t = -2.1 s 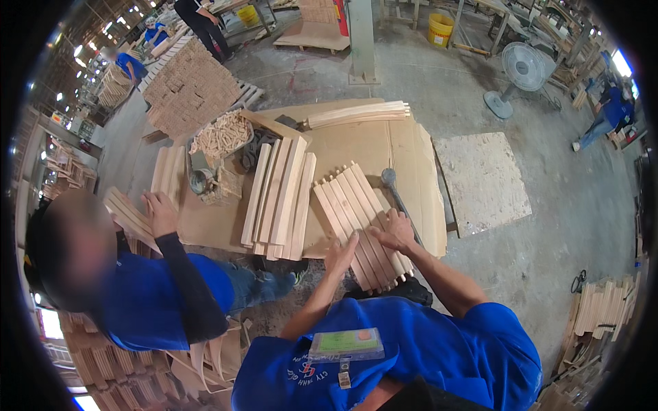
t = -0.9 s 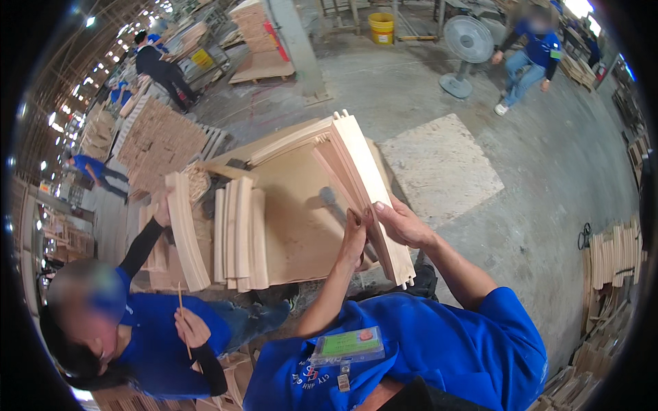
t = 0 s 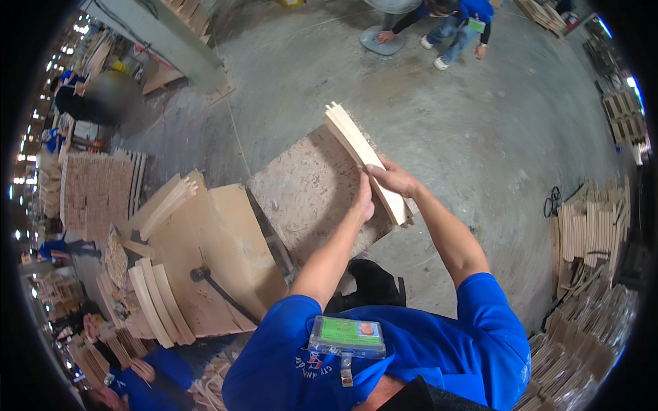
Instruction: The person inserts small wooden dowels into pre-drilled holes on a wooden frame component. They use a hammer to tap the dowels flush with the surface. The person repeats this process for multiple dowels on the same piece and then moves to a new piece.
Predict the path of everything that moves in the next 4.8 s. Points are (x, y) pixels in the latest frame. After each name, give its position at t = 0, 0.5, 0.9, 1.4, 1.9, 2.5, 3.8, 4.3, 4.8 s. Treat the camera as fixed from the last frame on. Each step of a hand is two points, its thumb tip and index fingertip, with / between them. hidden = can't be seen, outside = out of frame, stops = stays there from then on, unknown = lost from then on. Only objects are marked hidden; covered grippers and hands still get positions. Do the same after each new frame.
left hand: (359, 163)/(371, 167) (352, 171)/(363, 178) (277, 248)/(276, 242) (156, 299)/(140, 301) (162, 299)/(144, 294) (168, 298)/(150, 294) (156, 324)/(146, 316) (167, 303)/(148, 299) (167, 303)/(148, 298)
right hand: (365, 167)/(365, 156) (373, 166)/(375, 154) (421, 139)/(423, 132) (242, 292)/(240, 280) (193, 318)/(191, 308) (121, 262)/(119, 249) (122, 257)/(118, 246) (130, 257)/(129, 248) (123, 263)/(122, 257)

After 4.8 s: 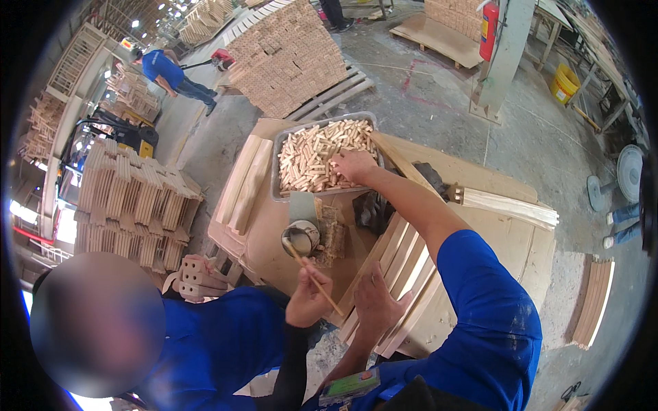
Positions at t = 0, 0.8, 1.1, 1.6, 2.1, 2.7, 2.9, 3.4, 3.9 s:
bunch of three drilled wooden slats: (401, 269) (400, 275) (386, 272) (481, 332) (496, 352) (489, 362) (482, 369) (479, 368) (473, 364)
handful of small wooden dowels: hidden (352, 153) (435, 193) (570, 331) (573, 345) (559, 357) (552, 357) (551, 362) (544, 363)
left hand: (407, 293)/(375, 262) (408, 291)/(375, 263) (401, 294)/(362, 263) (459, 365)/(454, 318) (466, 377)/(476, 335) (456, 392)/(464, 349) (453, 396)/(459, 354) (451, 398)/(454, 354) (446, 397)/(450, 351)
right hand: (335, 169)/(336, 160) (346, 139)/(345, 144) (447, 191)/(445, 188) (574, 334)/(571, 326) (574, 348)/(579, 340) (560, 363)/(566, 354) (553, 363)/(558, 356) (559, 363)/(560, 354) (549, 368)/(551, 362)

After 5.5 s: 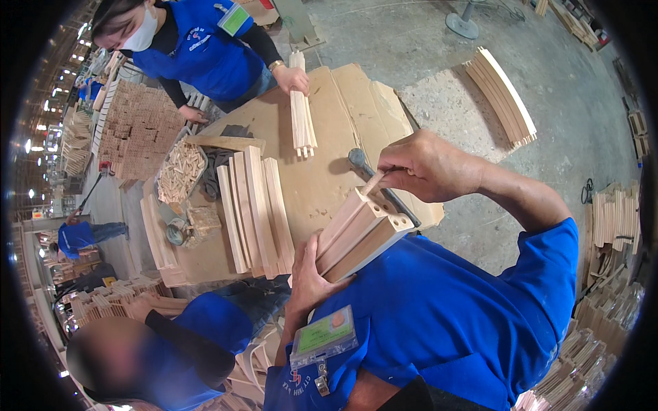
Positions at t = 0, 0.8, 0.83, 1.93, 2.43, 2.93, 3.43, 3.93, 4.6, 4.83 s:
bunch of three drilled wooden slats: (357, 236) (341, 226) (342, 225) (347, 226) (347, 228) (346, 230) (317, 222) (286, 186) (300, 198) (307, 202)
handful of small wooden dowels: (374, 181) hidden hidden (385, 165) (362, 176) (365, 175) (346, 178) (326, 180) (314, 150) (315, 152)
left hand: (353, 278)/(316, 230) (348, 272)/(302, 232) (349, 272)/(302, 231) (351, 271)/(303, 235) (353, 271)/(309, 233) (352, 271)/(309, 232) (339, 260)/(292, 222) (324, 213)/(274, 184) (322, 223)/(274, 196) (327, 224)/(279, 199)
right hand: (387, 184)/(394, 175) (396, 158)/(393, 161) (397, 157)/(393, 162) (371, 179)/(366, 175) (358, 186)/(357, 176) (355, 185)/(358, 177) (382, 127)/(374, 138) (327, 176)/(308, 176) (312, 164)/(305, 159) (304, 173)/(297, 169)

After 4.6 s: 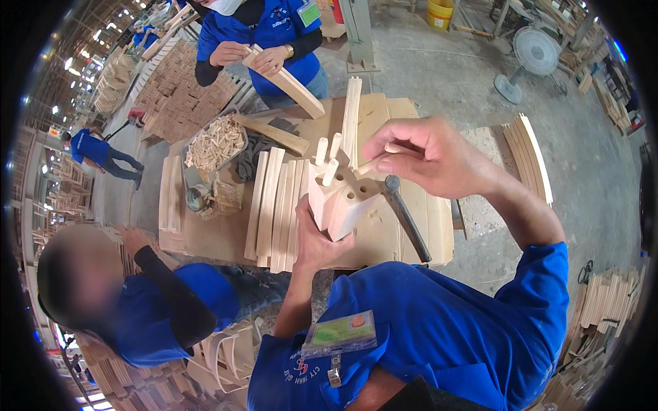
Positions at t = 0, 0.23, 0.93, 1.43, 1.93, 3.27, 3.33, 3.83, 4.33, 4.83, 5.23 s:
bunch of three drilled wooden slats: (337, 201) (342, 207) (350, 210) (358, 214) (338, 206) (322, 226) (319, 224) (324, 224) (313, 222) (316, 229) (321, 241)
handful of small wooden dowels: (386, 156) (385, 159) (382, 163) (388, 173) (398, 165) (348, 195) (347, 191) (343, 165) (338, 174) (340, 198) (340, 211)
left hand: (350, 230)/(314, 192) (355, 233)/(318, 197) (357, 238)/(321, 198) (364, 242)/(334, 200) (355, 230)/(315, 191) (333, 250)/(293, 221) (332, 248)/(290, 222) (332, 244)/(293, 218) (327, 244)/(285, 221) (326, 250)/(286, 225) (330, 264)/(290, 239)
right hand: (382, 167)/(375, 161) (371, 172)/(365, 168) (372, 176)/(370, 165) (376, 191)/(380, 176) (402, 170)/(382, 155) (349, 198)/(350, 186) (341, 189)/(342, 173) (318, 180)/(330, 172) (349, 175)/(345, 161) (350, 196)/(346, 189) (344, 205)/(345, 200)

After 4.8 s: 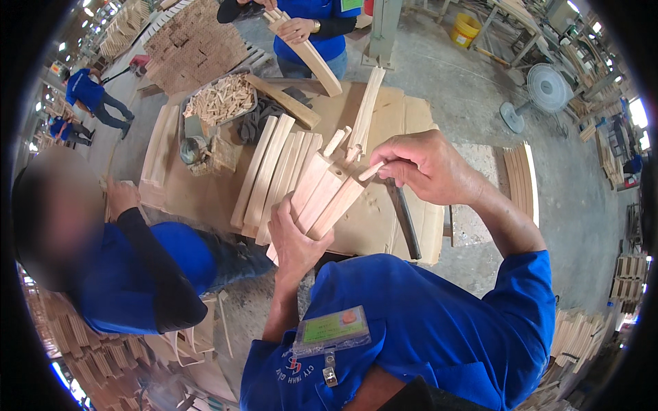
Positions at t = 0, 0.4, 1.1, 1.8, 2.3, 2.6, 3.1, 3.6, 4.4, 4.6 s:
bunch of three drilled wooden slats: (323, 203) (322, 217) (300, 221) (272, 231) (272, 235) (288, 240) (301, 247) (317, 243) (319, 233) (319, 228)
dark mallet: (405, 216) (405, 216) (405, 216) (405, 216) (405, 216) (405, 216) (405, 216) (405, 216) (406, 202) (423, 196)
handful of small wooden dowels: (371, 172) (363, 186) hidden hidden hidden hidden hidden hidden hidden hidden
small wooden dowel: hidden hidden hidden hidden (261, 155) (281, 203) (301, 221) (327, 220) (321, 198) (317, 192)
left hand: (327, 228)/(292, 193) (326, 243)/(290, 209) (315, 255)/(276, 226) (291, 259)/(254, 245) (293, 264)/(252, 246) (303, 269)/(258, 245) (311, 275)/(269, 248) (325, 273)/(289, 244) (330, 264)/(290, 232) (332, 257)/(292, 225)
right hand: (383, 171)/(379, 163) (370, 181)/(370, 177) (307, 139)/(307, 141) (250, 101)/(250, 98) (268, 151)/(259, 147) (292, 198)/(281, 190) (312, 216)/(306, 207) (333, 218)/(337, 209) (395, 201)/(404, 194) (413, 190)/(411, 194)

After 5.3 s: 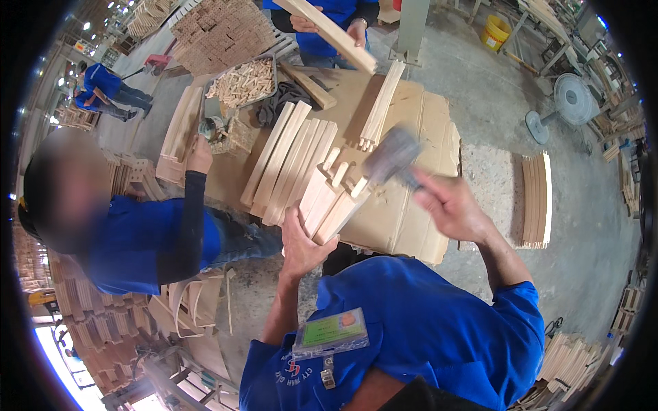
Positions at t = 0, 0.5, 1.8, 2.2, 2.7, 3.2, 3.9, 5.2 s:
bunch of three drilled wooden slats: (329, 209) (330, 215) (306, 205) (303, 211) (316, 193) (305, 175) (283, 203) (286, 202)
dark mallet: (409, 178) (395, 144) (407, 171) (379, 195) hidden hidden (364, 182) (364, 182)
left hand: (333, 239)/(300, 203) (335, 249)/(306, 207) (316, 228)/(296, 176) (313, 178)/(326, 190) (307, 192)/(324, 196) (339, 197)/(298, 154) (317, 217)/(297, 183) (303, 212)/(284, 184)
right hand: (418, 192)/(414, 161) (401, 159)/(391, 134) (403, 175)/(401, 161) (376, 202)/(376, 171) (337, 212)/(327, 168) (334, 217)/(318, 171) (310, 148)/(303, 142) (256, 73)/(252, 76)

